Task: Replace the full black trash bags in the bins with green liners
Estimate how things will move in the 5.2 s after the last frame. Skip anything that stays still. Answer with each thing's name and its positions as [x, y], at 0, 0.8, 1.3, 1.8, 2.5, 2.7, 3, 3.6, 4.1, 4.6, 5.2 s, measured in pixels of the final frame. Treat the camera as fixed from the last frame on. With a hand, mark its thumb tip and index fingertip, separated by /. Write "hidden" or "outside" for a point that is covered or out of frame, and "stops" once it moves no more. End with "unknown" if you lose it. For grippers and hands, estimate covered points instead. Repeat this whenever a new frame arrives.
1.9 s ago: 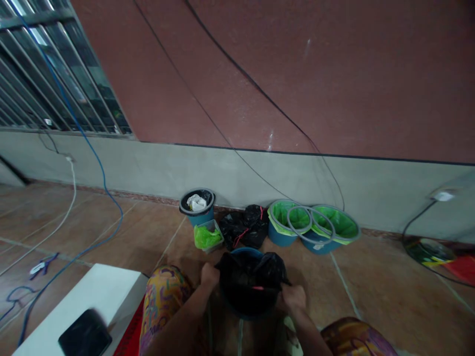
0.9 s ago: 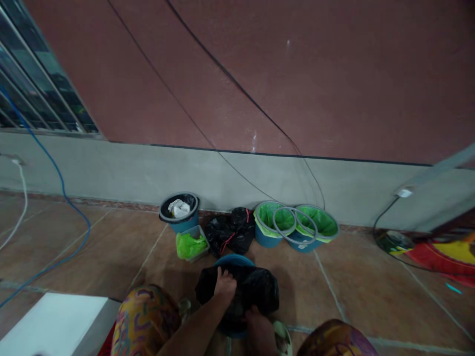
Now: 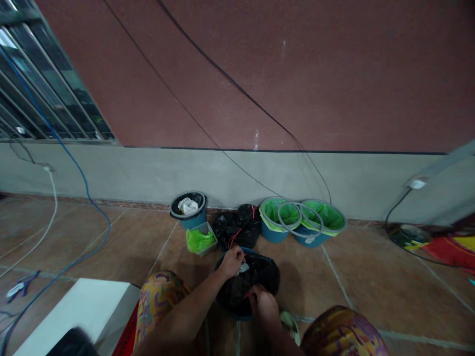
black trash bag with red drawstring: [248, 281] [241, 289] [239, 292] [235, 287] [234, 288] [234, 289] [233, 287] [233, 289] [235, 290] [235, 290] [242, 292]
left hand: [242, 254]/[245, 259] [239, 277]/[244, 273] [241, 274]/[245, 272] [241, 258]/[241, 255] [234, 250]/[236, 247] [238, 252]/[240, 250] [238, 253]/[239, 252] [239, 256]/[241, 255] [241, 253]/[243, 252] [246, 257]/[247, 255] [244, 282]/[245, 273]
right hand: [253, 295]/[248, 298] [249, 276]/[249, 264] [241, 279]/[240, 270] [242, 276]/[255, 256] [237, 274]/[239, 270] [233, 271]/[234, 266] [238, 273]/[238, 272] [238, 272]/[237, 269] [241, 278]/[243, 264] [243, 272]/[243, 265] [244, 264]/[244, 273]

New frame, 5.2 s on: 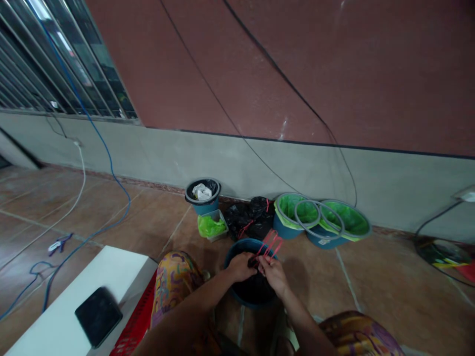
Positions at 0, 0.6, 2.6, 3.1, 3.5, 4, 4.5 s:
left hand: [255, 272]/[257, 264] [248, 256]/[244, 257] unknown
right hand: [259, 256]/[256, 263] [274, 258]/[270, 265] [257, 247]/[254, 243] [259, 256]/[262, 249] [261, 263]/[267, 254] [260, 264]/[258, 269] [253, 258]/[250, 257]

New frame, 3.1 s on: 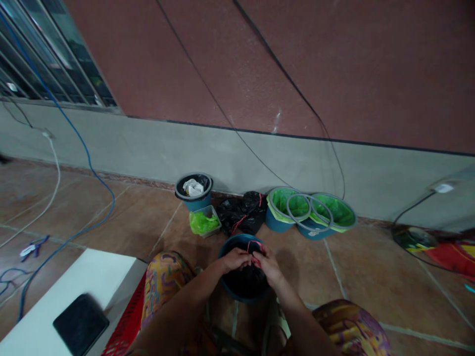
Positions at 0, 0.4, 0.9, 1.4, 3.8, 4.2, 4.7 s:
right hand: [253, 252]/[256, 245] [255, 259]/[260, 249] [254, 260]/[252, 265] [247, 255]/[244, 253] [265, 273]/[264, 269] [252, 246]/[252, 251] [253, 259]/[248, 260]

